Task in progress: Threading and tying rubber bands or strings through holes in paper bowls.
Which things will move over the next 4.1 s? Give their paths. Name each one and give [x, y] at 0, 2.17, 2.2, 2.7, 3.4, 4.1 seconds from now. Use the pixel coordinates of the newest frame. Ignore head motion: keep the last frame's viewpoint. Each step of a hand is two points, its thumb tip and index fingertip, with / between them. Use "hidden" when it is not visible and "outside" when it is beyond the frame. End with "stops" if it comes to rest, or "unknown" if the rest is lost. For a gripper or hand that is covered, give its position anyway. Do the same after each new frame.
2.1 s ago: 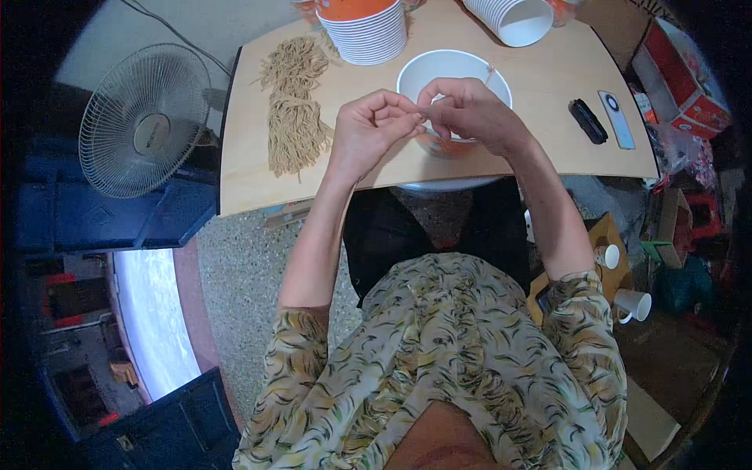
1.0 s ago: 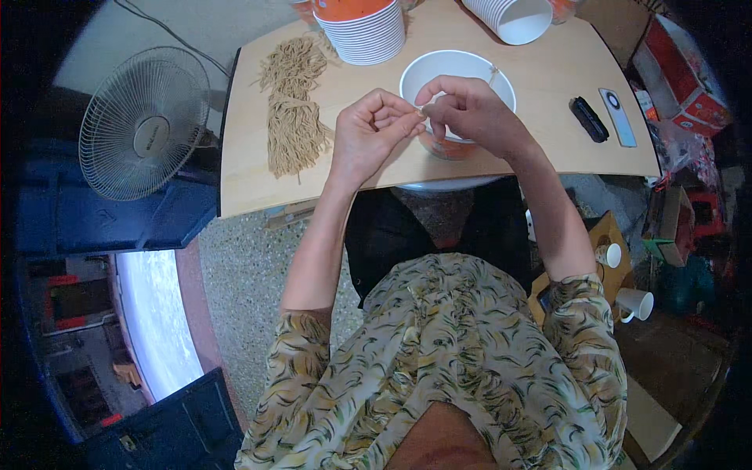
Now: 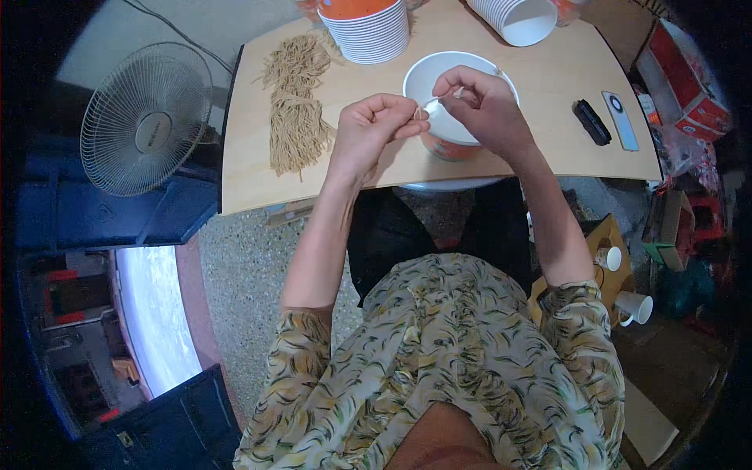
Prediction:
beige string: [432, 102] [434, 110] [434, 111] [445, 108] stops
left hand: [410, 106]/[416, 106] [431, 118]/[427, 108] [431, 118]/[428, 111] [434, 124]/[438, 120] unknown
right hand: [443, 101]/[441, 95] [442, 97]/[439, 111] [441, 99]/[438, 111] [464, 71]/[449, 68] [449, 131]/[453, 128] [457, 113]/[459, 112]

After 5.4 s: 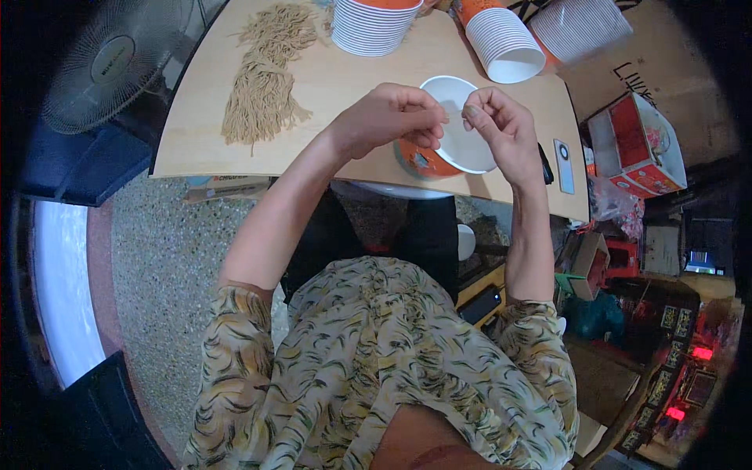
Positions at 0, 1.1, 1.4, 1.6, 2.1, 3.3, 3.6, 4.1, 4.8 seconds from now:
right hand: [467, 111]/[467, 111] [452, 114]/[451, 120] [452, 113]/[450, 121] [465, 110]/[459, 112] [458, 121]/[452, 111] [448, 128]/[448, 128] [449, 124]/[450, 128] stops

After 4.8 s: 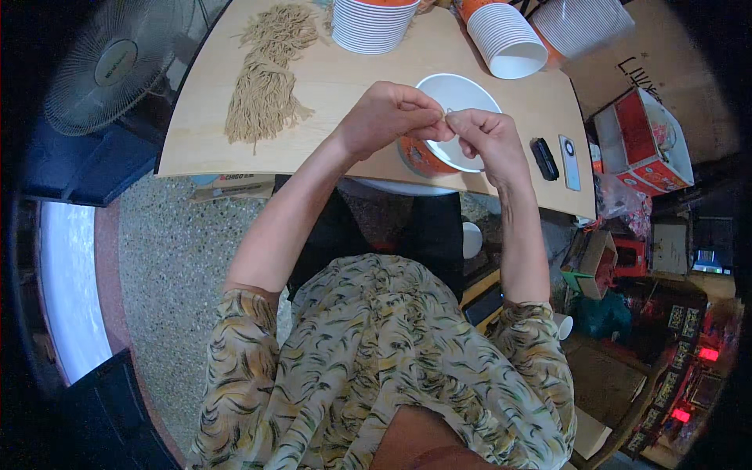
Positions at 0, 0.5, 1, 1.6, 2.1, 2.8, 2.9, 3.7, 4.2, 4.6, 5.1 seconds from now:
left hand: [438, 113]/[442, 117] [439, 118]/[439, 123] [441, 116]/[437, 118] [443, 114]/[441, 117] [446, 125]/[443, 118] [447, 123]/[445, 117] [446, 124]/[446, 120] stops
right hand: [453, 117]/[445, 126] [449, 123]/[450, 129] [455, 123]/[458, 121] [455, 121]/[453, 122] [454, 120]/[452, 122] [464, 115]/[456, 122] [474, 109]/[464, 119] [455, 122]/[452, 116] [459, 123]/[456, 123] stops

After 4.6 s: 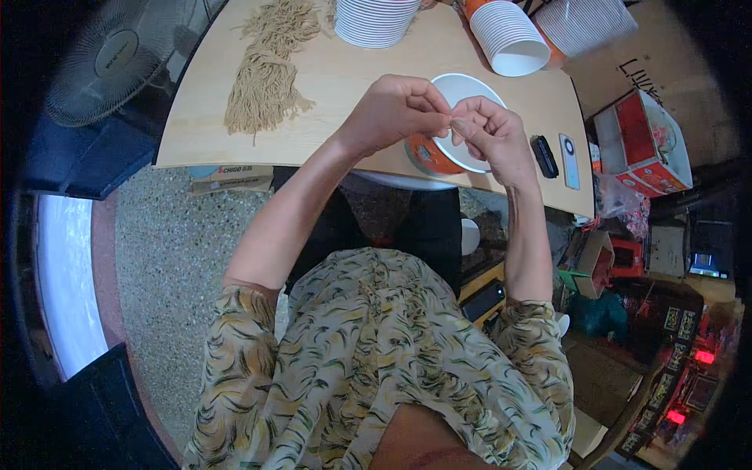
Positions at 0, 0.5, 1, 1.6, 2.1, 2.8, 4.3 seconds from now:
right hand: [457, 119]/[454, 116] [462, 118]/[458, 118] [461, 114]/[455, 113] [461, 116]/[458, 118] [460, 119]/[456, 118] [463, 116]/[458, 119] [468, 109]/[463, 105]

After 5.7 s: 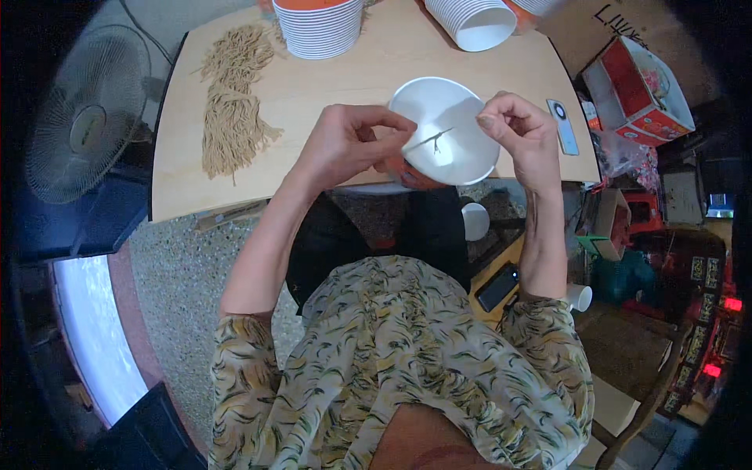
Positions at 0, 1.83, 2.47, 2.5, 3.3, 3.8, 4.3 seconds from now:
orange paper bowl with white inside: [441, 133] outside outside outside outside outside outside
left hand: [404, 140]/[408, 130] outside outside outside outside outside outside
right hand: [476, 121]/[477, 118] outside outside outside outside outside [485, 9]/[476, 10]

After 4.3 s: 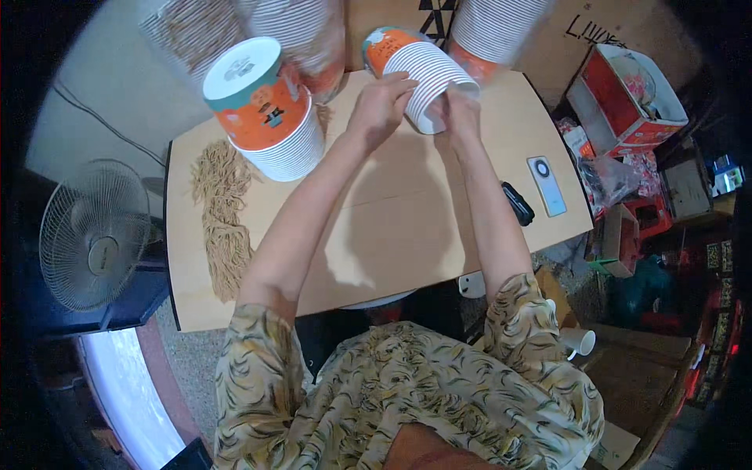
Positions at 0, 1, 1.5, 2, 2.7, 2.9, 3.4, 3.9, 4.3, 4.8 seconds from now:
orange paper bowl with white inside: [448, 106] [476, 113] [465, 157] [344, 227] [359, 215] stops
beige string: hidden hidden hidden hidden [280, 298] [323, 329] [377, 303] [364, 294] [343, 301] [356, 310]
left hand: [419, 94]/[424, 80] [443, 111]/[433, 91] [390, 185]/[389, 175] [245, 256]/[243, 250] [275, 306]/[274, 305] [317, 322]/[319, 317] [354, 302]/[362, 301] [355, 306]/[359, 309] [346, 322]/[342, 304] [349, 311]/[350, 303]
right hand: [458, 87]/[449, 89] [444, 114]/[450, 118] [484, 185]/[482, 170] [368, 268]/[350, 259] [341, 324]/[334, 318] [348, 323]/[339, 303] [372, 296]/[359, 285] [365, 296]/[356, 298] [350, 304]/[346, 305] [361, 316]/[361, 308]

